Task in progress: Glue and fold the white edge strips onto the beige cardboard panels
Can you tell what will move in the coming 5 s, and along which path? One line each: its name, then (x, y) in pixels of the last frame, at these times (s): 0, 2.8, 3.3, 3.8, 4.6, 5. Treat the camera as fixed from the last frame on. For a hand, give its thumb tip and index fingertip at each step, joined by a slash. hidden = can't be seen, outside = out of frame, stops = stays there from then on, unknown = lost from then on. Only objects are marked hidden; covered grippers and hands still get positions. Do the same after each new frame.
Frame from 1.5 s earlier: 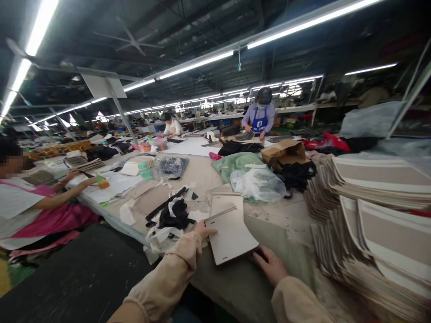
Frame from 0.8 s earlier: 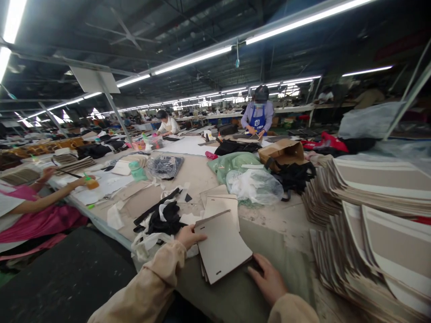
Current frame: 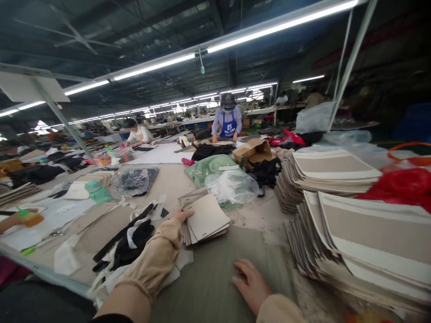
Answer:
stack of white panels: (205, 218) hidden hidden (229, 226) stops
white backing panel: hidden hidden hidden (220, 300) outside outside
beige cardboard panel: (104, 228) (104, 228) (97, 212) (86, 214) (224, 286) (260, 311)
left hand: (196, 212)/(191, 207) (89, 222)/(85, 220) (77, 216)/(77, 216) (54, 238)/(54, 239) outside (171, 322)/(184, 319)

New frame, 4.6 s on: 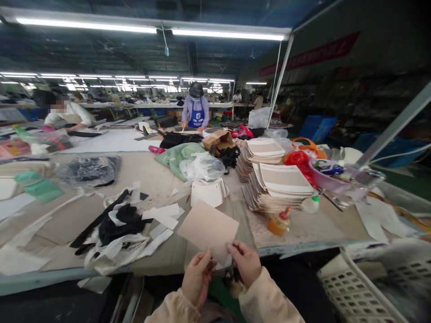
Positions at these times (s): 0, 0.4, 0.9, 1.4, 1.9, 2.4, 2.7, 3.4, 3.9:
white backing panel: (221, 257) (202, 252) (209, 248) stops
beige cardboard panel: (209, 230) (229, 237) (206, 239) stops
left hand: (212, 254)/(209, 258) (185, 241)/(189, 245) (188, 243)/(182, 249) (188, 246)/(187, 252) (189, 245)/(187, 250) (189, 246)/(186, 249) (189, 246)/(187, 249) (189, 246)/(186, 249) (189, 245)/(186, 243)
right hand: (228, 245)/(226, 248) (251, 242)/(250, 238) (228, 239)/(225, 236) (229, 241)/(229, 239) (229, 240)/(229, 242) (229, 240)/(229, 242) (229, 240)/(230, 241) (228, 240)/(229, 241) (229, 240)/(231, 238)

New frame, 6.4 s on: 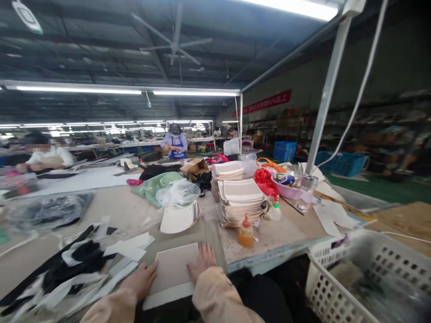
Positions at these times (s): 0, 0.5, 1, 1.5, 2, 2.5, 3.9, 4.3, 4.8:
amber glue bottle with red nozzle: (246, 235) (246, 235) (218, 243) (188, 252) (178, 252) (186, 249) (246, 235) stops
left hand: (155, 270)/(159, 264) (170, 286)/(172, 269) (182, 318)/(185, 275) (181, 301)/(184, 278) (183, 302)/(185, 286) (185, 305)/(187, 282) (134, 251)/(130, 248) (146, 247)/(147, 249) (119, 230)/(120, 232)
right hand: (191, 262)/(200, 246) (245, 244)/(264, 232) unknown

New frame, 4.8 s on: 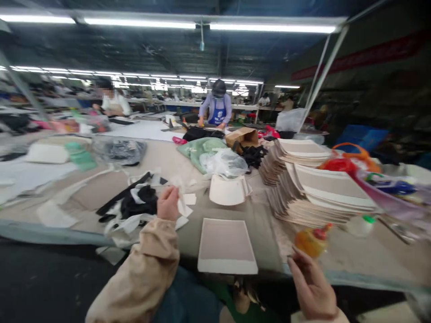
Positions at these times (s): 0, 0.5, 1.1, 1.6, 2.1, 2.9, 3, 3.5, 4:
white edge strip: (179, 197) (217, 238) (230, 234) (239, 228) (228, 226) (224, 224) (224, 224) (221, 224) (221, 225)
left hand: (176, 188)/(175, 189) (220, 228)/(223, 235) (223, 236)/(220, 230) (223, 236)/(227, 229) (220, 228)/(214, 235) (212, 222)/(206, 219) (210, 221)/(204, 216) (206, 227)/(201, 220) (206, 227)/(200, 221)
right hand: (287, 262)/(292, 248) (228, 230)/(226, 224) (246, 224)/(247, 229) (252, 224)/(251, 223) (246, 223)/(249, 229) (241, 228)/(242, 223) (241, 227)/(244, 221) (233, 234)/(232, 219) (227, 244)/(226, 227)

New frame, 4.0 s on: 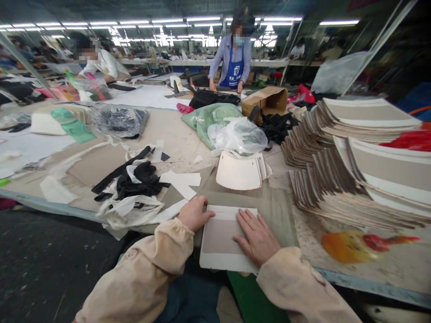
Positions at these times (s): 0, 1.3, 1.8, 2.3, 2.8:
white backing panel: (229, 239) (244, 233) stops
beige cardboard panel: (228, 233) (245, 230) stops
white edge strip: (230, 214) (244, 211) (244, 213) stops
left hand: (212, 213)/(206, 206) (223, 208)/(227, 203) (225, 210)/(228, 205) (223, 211)/(227, 204) (221, 207)/(225, 203)
right hand: (237, 235)/(237, 216) (271, 213)/(266, 209) (272, 214)/(266, 210) (271, 215)/(266, 211) (272, 217)/(265, 210)

